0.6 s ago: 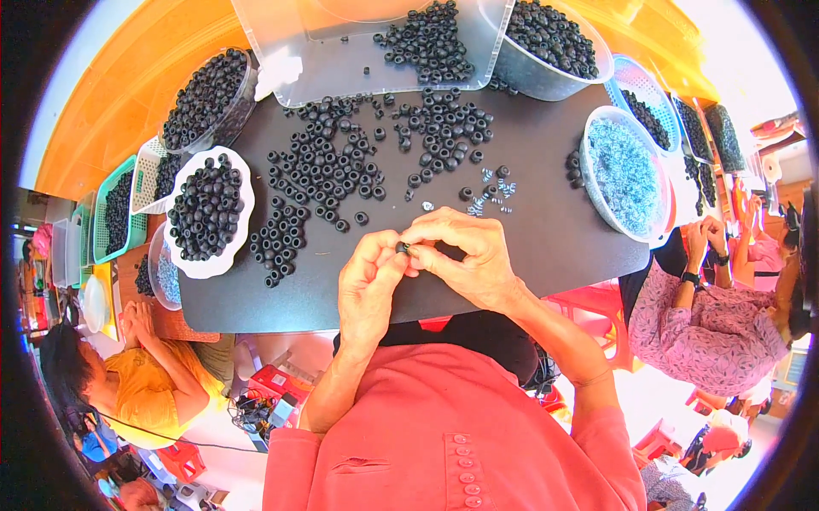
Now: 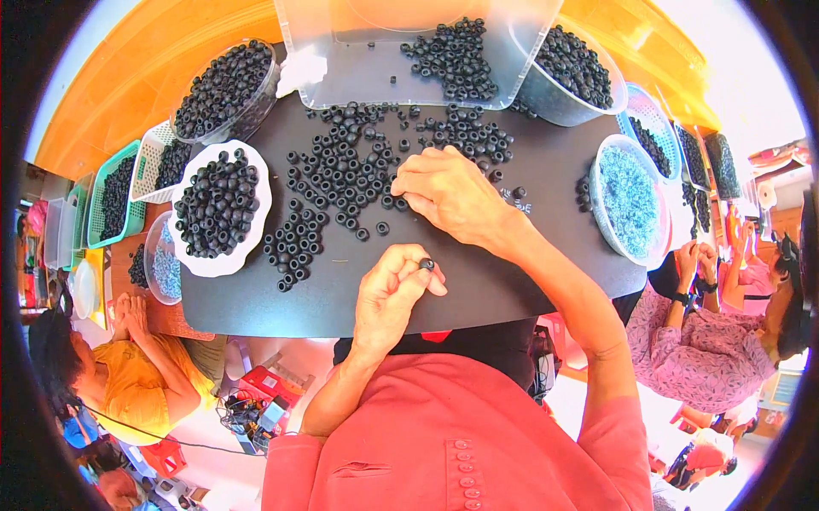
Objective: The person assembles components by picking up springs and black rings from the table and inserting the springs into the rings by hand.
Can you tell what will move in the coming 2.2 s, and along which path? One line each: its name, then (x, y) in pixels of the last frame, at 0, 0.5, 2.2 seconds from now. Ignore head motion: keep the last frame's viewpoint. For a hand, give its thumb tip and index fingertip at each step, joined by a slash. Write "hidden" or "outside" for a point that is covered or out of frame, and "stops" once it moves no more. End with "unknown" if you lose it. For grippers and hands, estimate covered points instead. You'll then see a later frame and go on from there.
right hand: (413, 201)/(403, 193) (409, 189)/(399, 184) (437, 264)/(424, 251)

